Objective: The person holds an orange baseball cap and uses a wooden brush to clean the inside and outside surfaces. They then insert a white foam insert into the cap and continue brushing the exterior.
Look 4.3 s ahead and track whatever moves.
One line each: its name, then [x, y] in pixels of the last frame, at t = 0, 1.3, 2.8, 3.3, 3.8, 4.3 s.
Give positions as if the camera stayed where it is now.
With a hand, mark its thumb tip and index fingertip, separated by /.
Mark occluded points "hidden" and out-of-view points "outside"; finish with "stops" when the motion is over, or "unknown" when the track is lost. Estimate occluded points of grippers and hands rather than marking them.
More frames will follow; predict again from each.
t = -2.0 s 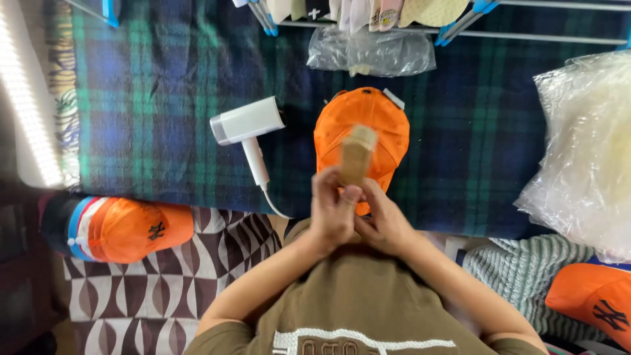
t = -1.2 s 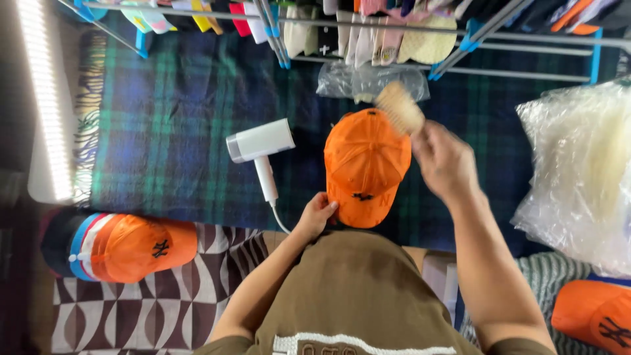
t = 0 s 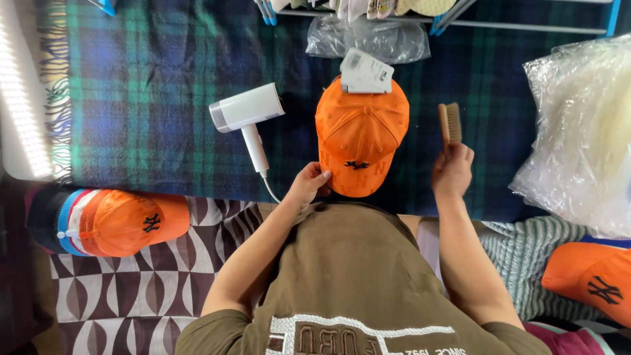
orange baseball cap: [361, 133] [368, 126] [343, 148] [346, 100] [370, 127] [376, 142]
wooden brush: [451, 130] [431, 123] stops
wooden hat block: hidden hidden [368, 95] [371, 42] [368, 65] [368, 65]
left hand: [330, 172]/[328, 167] [319, 139]/[319, 134] [318, 140]/[321, 130] [325, 86]/[326, 80] [366, 172]/[355, 166] [360, 183]/[363, 168]
right hand: [442, 154]/[451, 148] [432, 119]/[422, 107] [396, 111]/[407, 87] [392, 56]/[404, 40] [420, 129]/[407, 128] [414, 140]/[415, 129]

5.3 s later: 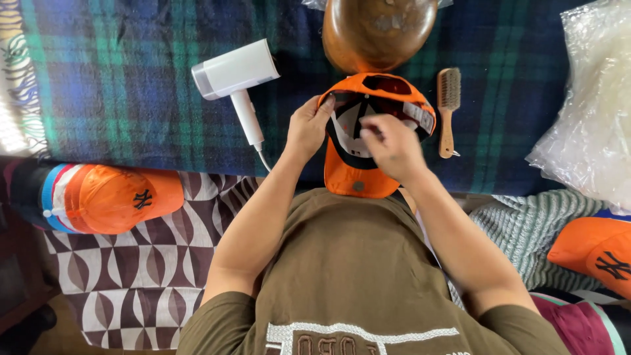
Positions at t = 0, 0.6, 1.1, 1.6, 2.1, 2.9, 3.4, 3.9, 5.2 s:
orange baseball cap: [367, 128] [359, 133] [329, 127] [286, 140] [316, 136] [398, 135] [404, 151] [432, 153] [409, 147]
wooden brush: [448, 108] [448, 108] [448, 108] [448, 108] [448, 108] [517, 114] [480, 121] [530, 154] [359, 142]
white foam cap insert: [350, 133] [354, 126] [415, 88] [370, 111] [343, 70] stops
left hand: [332, 101]/[336, 103] [331, 99]/[330, 94] [288, 116]/[291, 105] [209, 137]/[225, 131] [247, 123]/[263, 127] [356, 97]/[361, 96] [377, 107]/[370, 97] [370, 184]/[370, 157] [355, 166]/[347, 131]
right hand: [364, 130]/[367, 122] [363, 111]/[362, 112] [492, 104]/[492, 108] [409, 86]/[406, 81] [420, 64]/[416, 68] [471, 156]/[482, 148] [457, 151]/[463, 157] [479, 174]/[479, 180] [376, 163]/[384, 140]

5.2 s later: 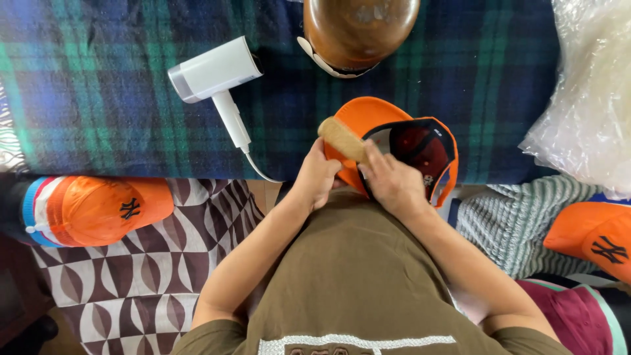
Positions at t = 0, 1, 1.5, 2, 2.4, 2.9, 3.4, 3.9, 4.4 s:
orange baseball cap: [399, 145] [396, 145] [366, 154] [386, 141] [375, 143] [367, 153] [378, 135] [372, 131] [373, 129]
wooden brush: [347, 143] [337, 149] [391, 104] [347, 136] [365, 122] [417, 98] [357, 117] [332, 186] [354, 141]
left hand: [345, 167]/[335, 131] [341, 177]/[323, 140] [335, 176]/[316, 140] [337, 174]/[317, 136] [338, 177]/[318, 138] [335, 182]/[319, 140] [312, 116]/[324, 112] [313, 115]/[324, 105] [307, 111]/[318, 102]
right hand: [366, 162]/[373, 138] [370, 157]/[372, 135] [386, 134]/[399, 111] [372, 150]/[383, 124] [377, 150]/[384, 130] [416, 128]/[435, 105] [369, 143]/[373, 120] [362, 186]/[354, 166] [378, 163]/[375, 140]

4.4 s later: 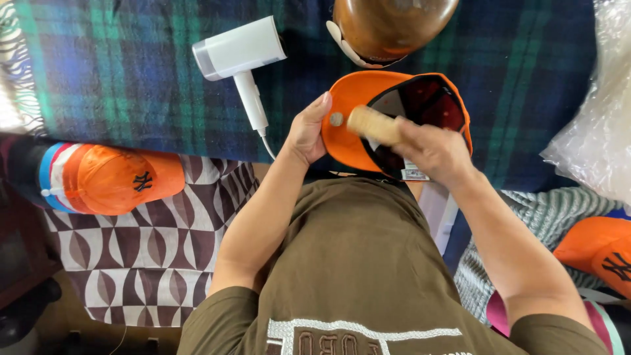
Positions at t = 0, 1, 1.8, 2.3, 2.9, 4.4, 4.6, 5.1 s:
orange baseball cap: [396, 118] [389, 109] [382, 112] [374, 113] [379, 122] [377, 120] [371, 122] [362, 138]
wooden brush: [379, 127] [358, 134] [372, 142] [422, 118] [370, 134] [363, 137] [405, 121] [471, 139]
left hand: [331, 94]/[342, 86] [318, 98]/[329, 90] [320, 132]/[323, 118] [309, 129]/[312, 116] [319, 134]/[322, 122] [318, 128]/[318, 115] [311, 127]/[311, 113] [323, 102]/[330, 90]
right hand: [397, 154]/[397, 130] [380, 158]/[386, 138] [394, 172]/[391, 155] [427, 157]/[432, 133] [386, 164]/[388, 141] [377, 166]/[379, 147] [409, 155]/[410, 135] [453, 171]/[474, 165]

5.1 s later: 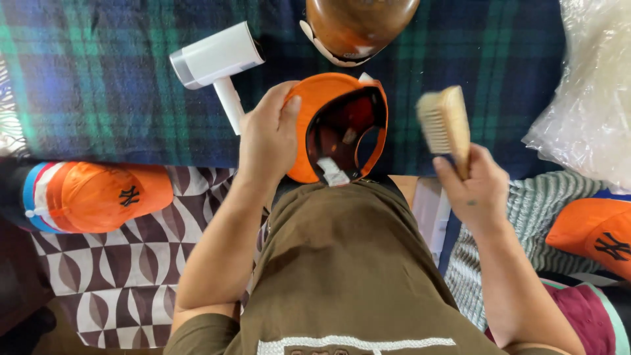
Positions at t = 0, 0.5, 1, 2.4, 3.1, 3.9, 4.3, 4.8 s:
orange baseball cap: [337, 128] [357, 89] [347, 80] [377, 69] [336, 71] [347, 79] [342, 77] [345, 63]
wooden brush: [450, 126] [469, 25] [369, 125] [373, 96] [374, 109] [394, 109] [374, 122] [340, 124]
left hand: [295, 94]/[302, 83] [346, 20]/outside [334, 20]/[338, 27] [336, 63]/[342, 43] [292, 95]/[295, 87] [303, 101]/[300, 92] [302, 96]/[295, 80] [309, 91]/[299, 70]
right hand: [435, 159]/[455, 152] [412, 64]/[435, 63] [404, 141]/[402, 126] [384, 138]/[388, 111] [378, 139]/[383, 122] [389, 147]/[395, 131] [381, 158]/[384, 141] [359, 152]/[358, 132]

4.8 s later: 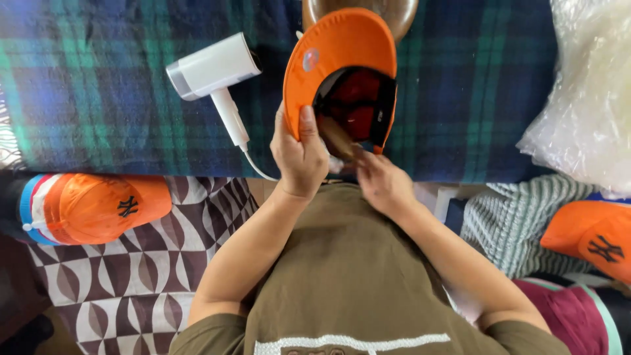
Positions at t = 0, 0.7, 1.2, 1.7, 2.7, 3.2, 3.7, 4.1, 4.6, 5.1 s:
orange baseball cap: [343, 84] [367, 83] [368, 87] [369, 88] [364, 94] [366, 99] [338, 102] [324, 95] [310, 112] [359, 144]
wooden brush: [338, 138] [363, 140] [379, 115] [341, 167] [361, 133] [342, 181] [392, 129] [349, 130] [417, 128] [441, 76]
left hand: [308, 111]/[298, 91] [341, 74]/[342, 44] [336, 66]/[340, 38] [335, 77]/[338, 47] [330, 82]/[332, 54] [328, 80]/[330, 52] [292, 125]/[282, 103] [292, 131]/[271, 117] [272, 135]/[251, 123] [303, 169]/[292, 146]
right hand: [358, 165]/[356, 145] [392, 166]/[380, 146] [402, 154]/[391, 136] [371, 176]/[355, 165] [389, 153]/[374, 137] [378, 186]/[361, 172] [412, 169]/[410, 143] [364, 166]/[366, 158] [417, 162]/[437, 144] [425, 122]/[440, 118]

